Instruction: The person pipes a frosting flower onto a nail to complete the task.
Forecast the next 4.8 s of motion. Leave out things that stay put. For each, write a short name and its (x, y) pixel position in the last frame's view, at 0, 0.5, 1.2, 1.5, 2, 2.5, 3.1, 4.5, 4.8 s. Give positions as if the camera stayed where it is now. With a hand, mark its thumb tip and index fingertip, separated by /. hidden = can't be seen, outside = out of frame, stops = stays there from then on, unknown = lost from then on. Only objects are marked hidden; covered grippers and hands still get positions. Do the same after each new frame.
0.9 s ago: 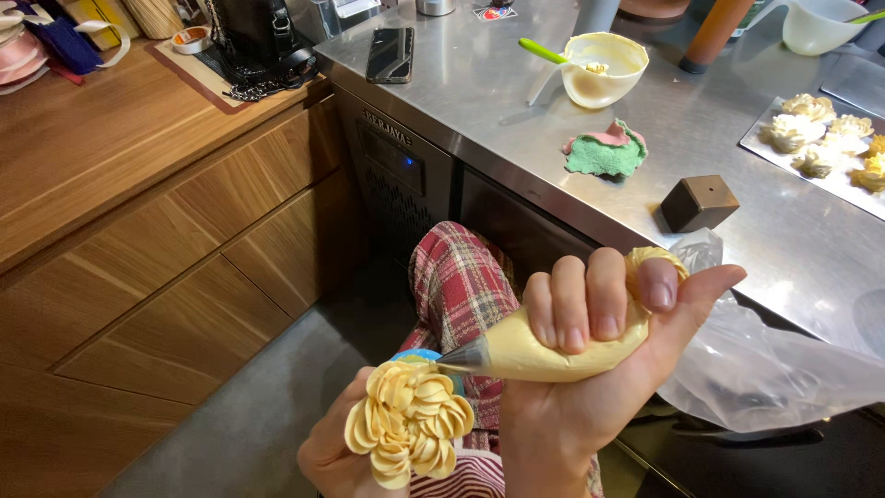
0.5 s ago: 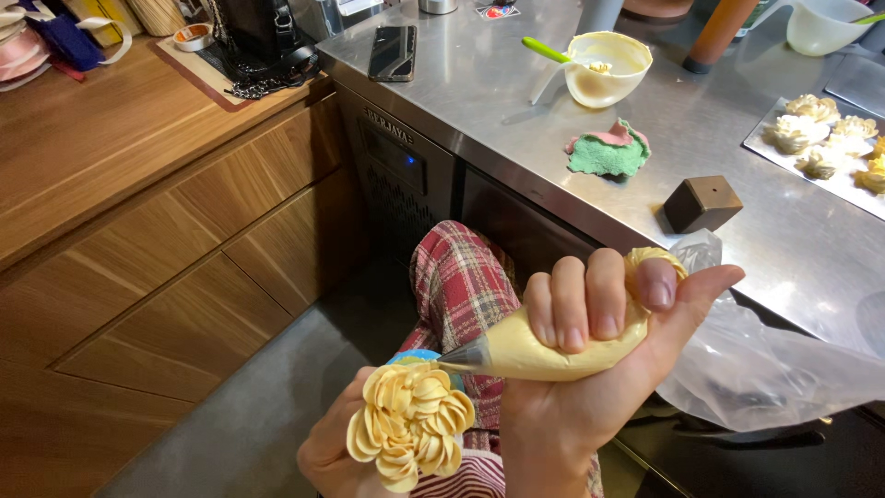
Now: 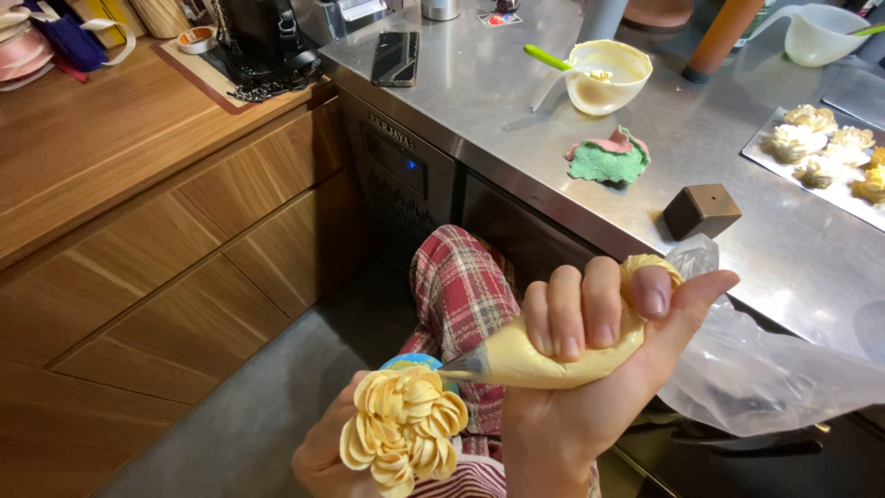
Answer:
piping bag of yellow frosting: (567, 349) (576, 345) (563, 351) (562, 349) (568, 351) (567, 349) (563, 349) (593, 344) (574, 351)
blue flower nail with frosting flower: (404, 422) (397, 425) (395, 430) (397, 430) (398, 431) (405, 430) (408, 431) (377, 396) (387, 415)
left hand: (409, 459)/(401, 432) (365, 404)/(377, 390) (362, 381)/(440, 396) (367, 389)/(403, 386) (394, 418)/(385, 388) (411, 446)/(402, 434) (407, 459)/(404, 436) (365, 392)/(356, 386) (370, 417)/(344, 379)
right hand: (728, 285)/(643, 314) (741, 249)/(655, 296) (730, 255)/(641, 307) (737, 259)/(646, 301) (751, 274)/(655, 311) (748, 285)/(653, 311) (735, 287)/(648, 311) (753, 277)/(673, 305) (742, 267)/(656, 303)

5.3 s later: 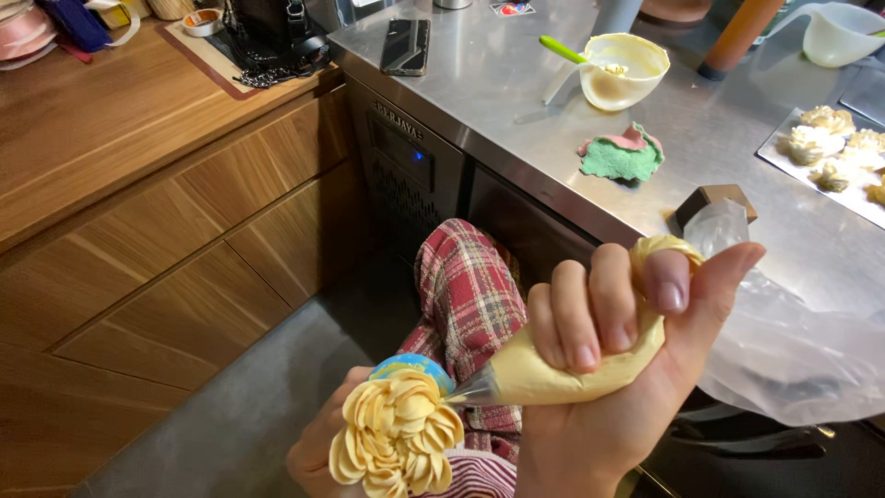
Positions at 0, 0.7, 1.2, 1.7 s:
left hand: (379, 447)/(361, 406) (401, 428)/(398, 430) (421, 466)/(403, 416) (451, 458)/(412, 436)
right hand: (755, 266)/(661, 314) (770, 273)/(674, 315) (784, 297)/(691, 330) (782, 303)/(691, 332)

